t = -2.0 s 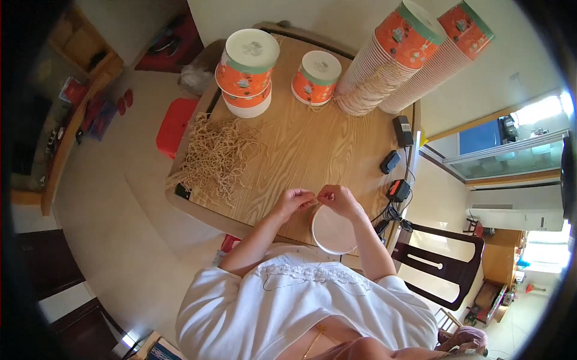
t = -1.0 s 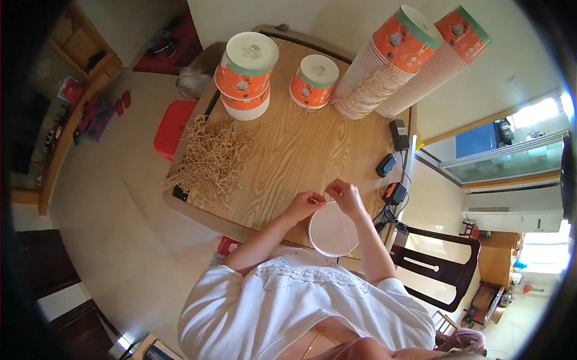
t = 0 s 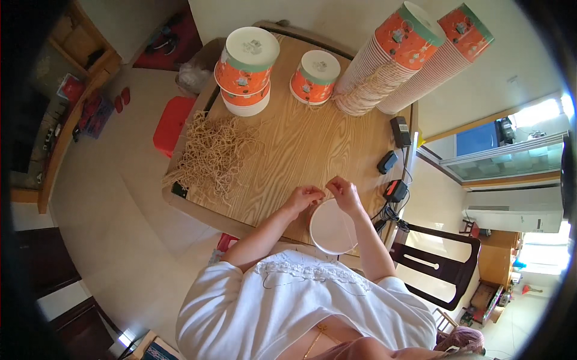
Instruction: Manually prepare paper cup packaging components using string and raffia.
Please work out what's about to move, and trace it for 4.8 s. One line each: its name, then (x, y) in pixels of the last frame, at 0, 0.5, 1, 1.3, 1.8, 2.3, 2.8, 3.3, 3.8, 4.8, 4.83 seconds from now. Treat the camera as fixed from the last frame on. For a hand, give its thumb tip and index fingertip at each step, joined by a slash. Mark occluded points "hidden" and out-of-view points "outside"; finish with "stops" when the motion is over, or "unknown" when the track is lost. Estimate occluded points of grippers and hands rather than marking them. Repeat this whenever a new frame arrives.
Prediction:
orange paper bucket with green band: (334, 226) (338, 224) (322, 217) (320, 216) (320, 220) (320, 220) (309, 180) (325, 151) (336, 140) (315, 53) (314, 53)
tan paper string: (325, 193) (341, 189) (329, 200) (326, 202) (323, 201) (326, 205) hidden hidden hidden hidden hidden
left hand: (322, 194)/(323, 195) (323, 212)/(317, 207) (316, 209)/(317, 204) (315, 210)/(315, 206) (324, 203)/(319, 203) (322, 213)/(320, 199) (284, 178)/(283, 156) (290, 166)/(290, 136) (318, 164)/(315, 133) (300, 65)/(293, 52) (299, 65)/(291, 53)
right hand: (329, 186)/(330, 186) (342, 178)/(341, 178) (335, 199)/(335, 198) (332, 199)/(332, 199) (327, 199)/(327, 200) (330, 201)/(330, 201) (347, 180)/(348, 174) (353, 166)/(352, 162) (362, 152)/(358, 143) (338, 70)/(340, 60) (338, 70)/(340, 60)

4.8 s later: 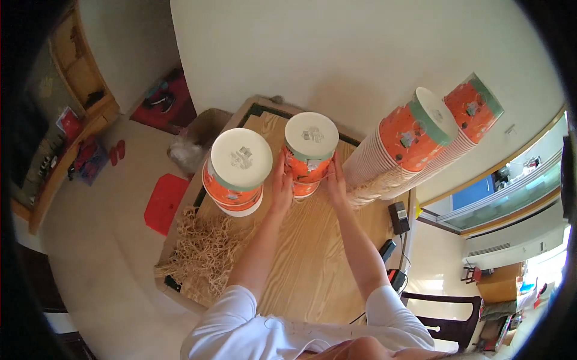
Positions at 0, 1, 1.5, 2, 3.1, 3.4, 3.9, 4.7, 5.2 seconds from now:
orange paper bucket with green band: (310, 149) (307, 164) stops
orange paper bucket with green band: (238, 165) (238, 165) (238, 165) (238, 165) (238, 165) (238, 165) (238, 165) (281, 180) (309, 294)
left hand: (294, 169)/(285, 151) (285, 189)/(283, 167) (279, 208)/(279, 194) (288, 213)/(293, 195) (290, 205)/(289, 197) (288, 206)/(287, 201) (265, 253)/(266, 248) (213, 213)/(200, 184) (309, 329)/(309, 324)
right hand: (336, 167)/(337, 153) (326, 177)/(328, 169) (320, 205)/(329, 188) (313, 180)/(310, 174) (312, 181)/(310, 174) (316, 185)/(313, 175) (328, 243)/(327, 236) (347, 193)/(341, 175) (330, 295)/(328, 284)

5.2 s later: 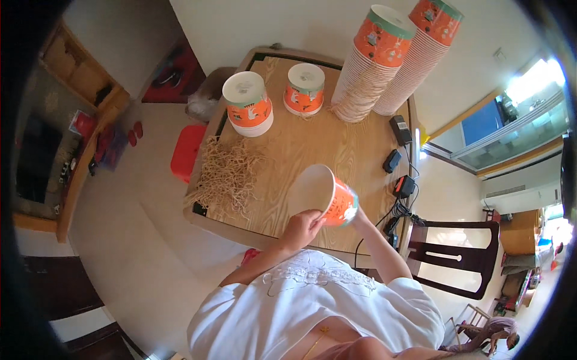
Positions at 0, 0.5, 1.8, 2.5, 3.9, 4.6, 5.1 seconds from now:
left hand: (323, 221)/(324, 216) (319, 210)/(320, 201) (302, 126)/(302, 113) (306, 120)/(305, 119) (310, 115)/(310, 115) (299, 120)/(298, 116) (300, 119)/(300, 113)
right hand: (345, 201)/(342, 192) (354, 163)/(351, 159) (315, 113)/(318, 111) (321, 115)/(322, 110) (314, 119)/(316, 118) (318, 94)/(318, 87) (313, 89)/(311, 82)

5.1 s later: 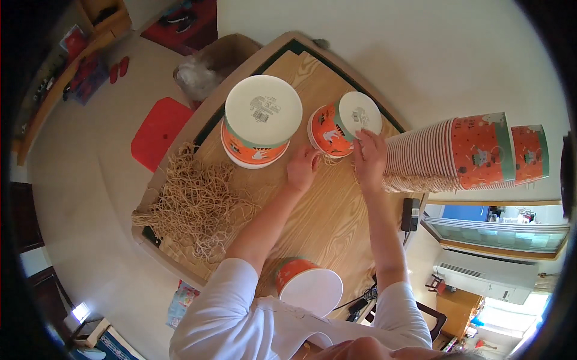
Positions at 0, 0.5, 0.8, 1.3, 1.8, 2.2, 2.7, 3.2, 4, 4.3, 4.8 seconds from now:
left hand: (314, 160)/(318, 153) (318, 161)/(326, 152) (316, 160)/(325, 151) (317, 161)/(326, 151) (316, 164)/(324, 154) (288, 212)/(293, 207) (288, 209)/(290, 203) (303, 170)/(320, 152) (304, 167)/(322, 153) stops
right hand: (357, 142)/(360, 134) (331, 162)/(335, 159) (335, 154)/(338, 155) (329, 160)/(332, 159) (339, 161)/(343, 161) (346, 230)/(345, 227) (346, 226)/(346, 222) (349, 140)/(348, 124) (353, 141)/(348, 131) stops

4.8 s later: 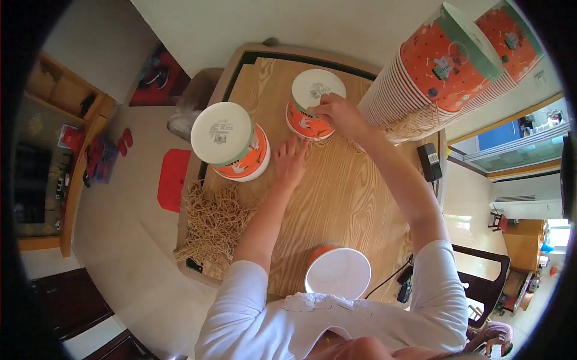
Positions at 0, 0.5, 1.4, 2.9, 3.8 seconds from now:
tan paper string: hidden hidden (226, 225) hidden (336, 311)
left hand: (300, 157)/(307, 139) (304, 166)/(310, 145) (231, 222)/(229, 220) unknown
right hand: (322, 117)/(312, 111) (325, 121)/(319, 110) (366, 257)/(367, 242) (368, 235)/(372, 233) (343, 316)/(342, 313)

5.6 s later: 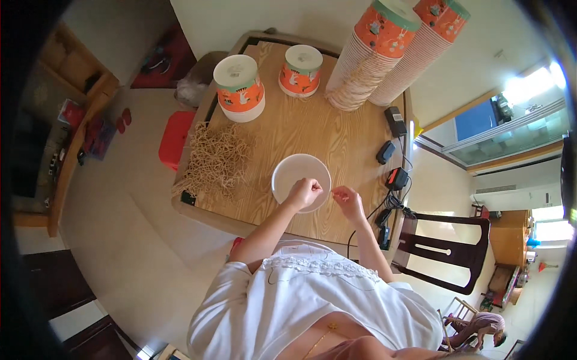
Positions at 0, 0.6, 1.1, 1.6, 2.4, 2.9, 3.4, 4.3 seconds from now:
orange paper bucket with green band: (301, 183) (301, 183) (301, 182) (322, 213) stops
tan paper string: (327, 191) (326, 192) (331, 190) (327, 184) (314, 179) (309, 181) (312, 178) (308, 183)
left hand: (321, 190)/(318, 190) (322, 192)/(320, 190) (327, 180)/(337, 174) (319, 187)/(314, 181) (327, 186)/(327, 186) (323, 183)/(322, 183) (310, 180)/(319, 183) (322, 178)/(324, 181)
right hand: (336, 196)/(334, 192) (330, 196)/(331, 192) (333, 193)/(334, 193) (337, 184)/(335, 181) (333, 178)/(330, 174) (329, 180)/(330, 181) (324, 178)/(325, 179) (330, 184)/(329, 182)

